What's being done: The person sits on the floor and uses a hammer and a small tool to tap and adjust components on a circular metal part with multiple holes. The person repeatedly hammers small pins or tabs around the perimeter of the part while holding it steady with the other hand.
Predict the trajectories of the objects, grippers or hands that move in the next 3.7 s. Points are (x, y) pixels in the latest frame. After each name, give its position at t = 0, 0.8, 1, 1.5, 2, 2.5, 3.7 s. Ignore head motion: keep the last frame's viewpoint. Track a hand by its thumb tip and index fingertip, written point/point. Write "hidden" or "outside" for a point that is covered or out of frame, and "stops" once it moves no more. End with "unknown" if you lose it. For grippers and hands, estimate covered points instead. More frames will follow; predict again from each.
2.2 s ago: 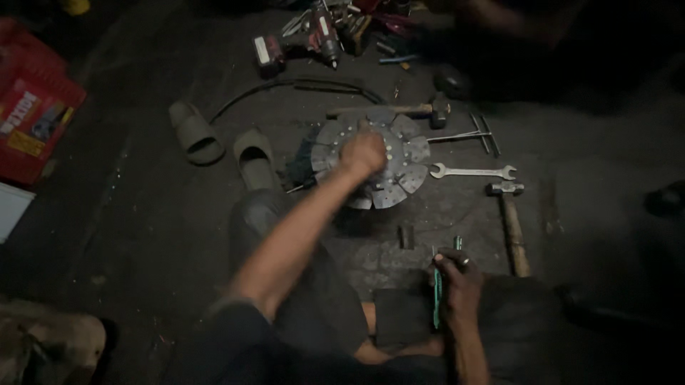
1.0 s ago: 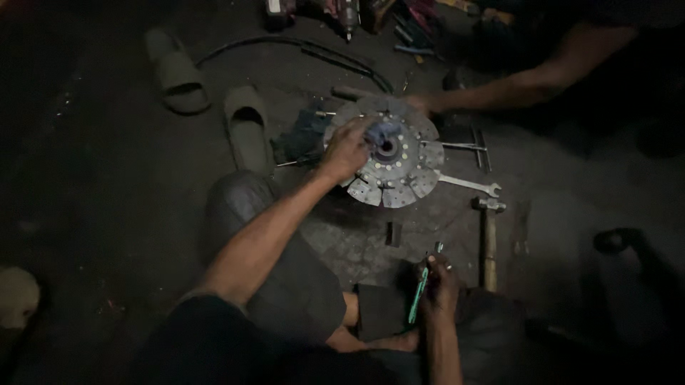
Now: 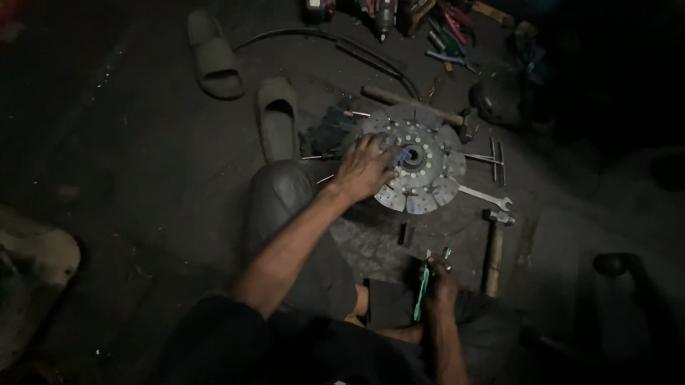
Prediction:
blue and grey rag: (398, 156) (381, 178) (370, 160) (401, 213) (420, 244) (466, 225) (378, 251)
green utility knife: (423, 288) (413, 300) (414, 300) stops
left hand: (392, 174)/(398, 144) (375, 172)/(381, 158) (356, 144)/(368, 139) (392, 205)/(398, 187) (385, 232)/(437, 236) (472, 249)/(471, 219) (387, 243)/(403, 234)
right hand: (432, 261)/(430, 258) (435, 263)/(426, 260) (429, 262)/(422, 261) (449, 262)/(467, 237) (432, 206)/(433, 206) (506, 236)/(447, 213) (437, 287)/(425, 242)

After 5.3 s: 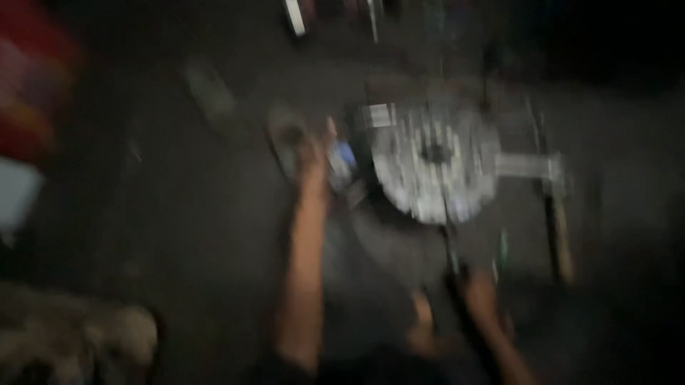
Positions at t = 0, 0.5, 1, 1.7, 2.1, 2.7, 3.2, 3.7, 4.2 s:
round metal clutch disc: (433, 158) (415, 192) (408, 187) (428, 180) (429, 188) stops
blue and grey rag: (341, 163) hidden hidden (365, 186) (367, 193) stops
left hand: (330, 163)/(340, 156) (370, 137)/(360, 142) (365, 162)/(361, 159) (389, 164)/(380, 151) (388, 171)/(377, 167) (387, 167)/(382, 171) (385, 167)/(382, 173) (384, 171)/(378, 174) (386, 172)/(382, 174)

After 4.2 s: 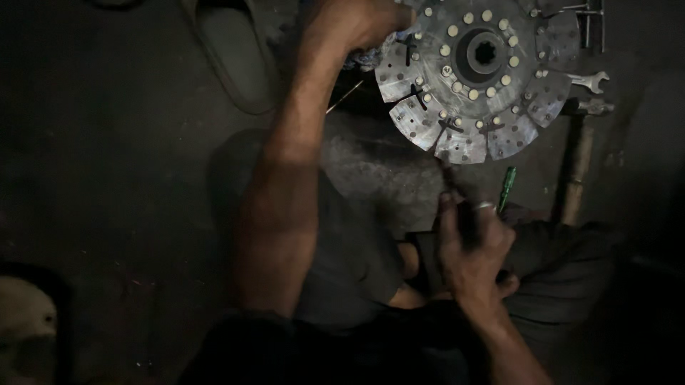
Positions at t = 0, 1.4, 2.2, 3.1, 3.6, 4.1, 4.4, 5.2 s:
round metal clutch disc: (478, 58) (464, 9) (509, 12) (402, 36) (397, 34) (395, 44) (402, 35) (400, 32)
blue and grey rag: (365, 57) (354, 82) (385, 101) (369, 156) (380, 162) (375, 159) (390, 160) (390, 150)
green utility knife: (449, 187) (468, 258) (513, 171) (458, 227) (415, 188) (431, 202) stops
wooden-handled hammer with shiny head: (578, 153) (578, 153) (578, 153) (578, 153) (578, 153) (594, 127) (587, 129) (604, 112)
left hand: (404, 13)/(395, 15) (352, 33)/(343, 21) (416, 48)/(409, 21) (364, 109)/(345, 82) (369, 116)/(348, 86) (364, 111)/(349, 94) (375, 111)/(362, 90) (372, 111)/(355, 89)
right hand: (449, 196)/(457, 175) (487, 239)/(472, 253) (558, 116)/(557, 111) (458, 189)/(460, 197) (415, 190)/(426, 178) (565, 142)/(595, 137) (563, 141)/(606, 139) (599, 138)/(593, 128)

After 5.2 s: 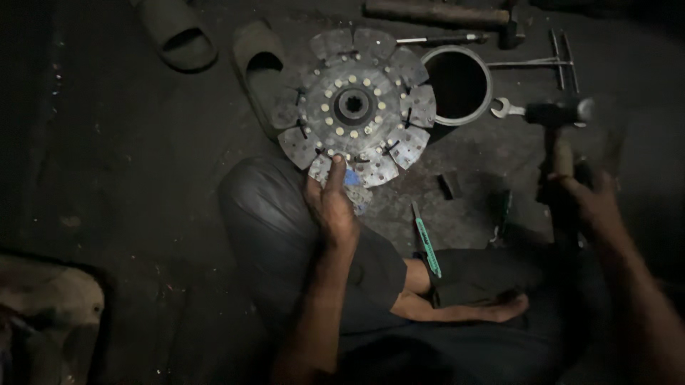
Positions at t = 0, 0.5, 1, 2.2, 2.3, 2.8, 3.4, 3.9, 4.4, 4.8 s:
round metal clutch disc: (354, 108) (344, 106) (349, 106) (352, 109) (351, 106) (341, 101) (340, 100) (337, 109) (340, 107) (344, 110)
wooden-handled hammer with shiny head: (561, 155) (471, 131) (471, 134) (488, 121) (487, 119) (472, 119) (465, 111) (495, 100) (480, 116) (454, 125)
right hand: (559, 177)/(558, 169) (478, 154)/(491, 153) (470, 150)/(487, 147) (490, 146)/(506, 151) (490, 147)/(504, 154) (474, 145)/(489, 144) (485, 133)/(496, 116) (503, 125)/(511, 144) (486, 140)/(498, 145) (462, 144)/(476, 156)

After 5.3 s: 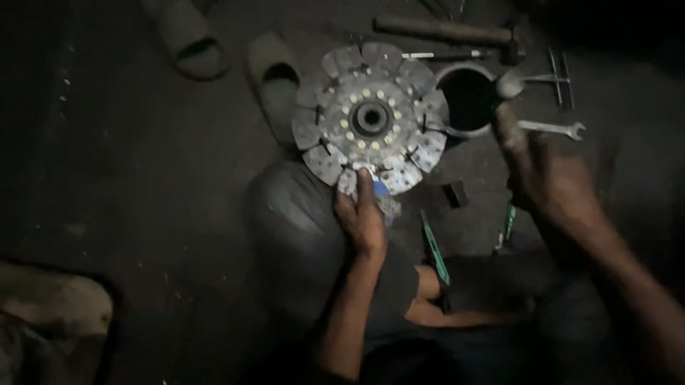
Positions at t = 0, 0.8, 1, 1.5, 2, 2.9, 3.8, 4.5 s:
wooden-handled hammer with shiny head: (511, 126) (483, 145) (561, 109) (519, 118) (506, 133) (493, 134) (509, 123) (505, 132)
left hand: (361, 175)/(356, 167) (364, 177)/(358, 168) (366, 176)/(361, 164) (361, 176)/(355, 163) (359, 175)/(355, 163) (362, 175)/(358, 162) (364, 175)/(358, 165) (371, 176)/(369, 164)
right hand: (518, 153)/(520, 174) (497, 163)/(506, 141) (549, 141)/(561, 135) (524, 137)/(530, 145) (519, 157)/(527, 154) (507, 156)/(516, 125) (518, 146)/(524, 152) (513, 156)/(521, 161)

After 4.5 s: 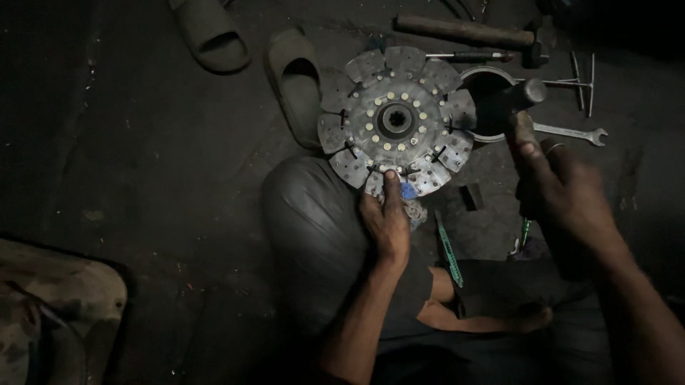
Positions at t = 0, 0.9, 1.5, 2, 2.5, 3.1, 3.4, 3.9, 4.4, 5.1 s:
round metal clutch disc: (396, 122) (394, 119) (386, 123) (395, 123) (383, 116) (387, 117) (389, 119) (408, 119) stops
blue and grey rag: (413, 205) (411, 203) (405, 205) (412, 209) (401, 202) (400, 201) (397, 202) (419, 205) stops
wooden-handled hammer with shiny head: (524, 134) (545, 112) (477, 149) (496, 142) (500, 125) (515, 144) (555, 184) (542, 240) (530, 236) (519, 234)
right hand: (533, 158)/(539, 163) (521, 139)/(529, 134) (492, 162)/(503, 149) (496, 164)/(510, 151) (511, 160)/(524, 153) (524, 160)/(532, 169) (564, 186)/(546, 204) (550, 231)/(526, 257) (537, 230)/(517, 254) (525, 230)/(506, 252)

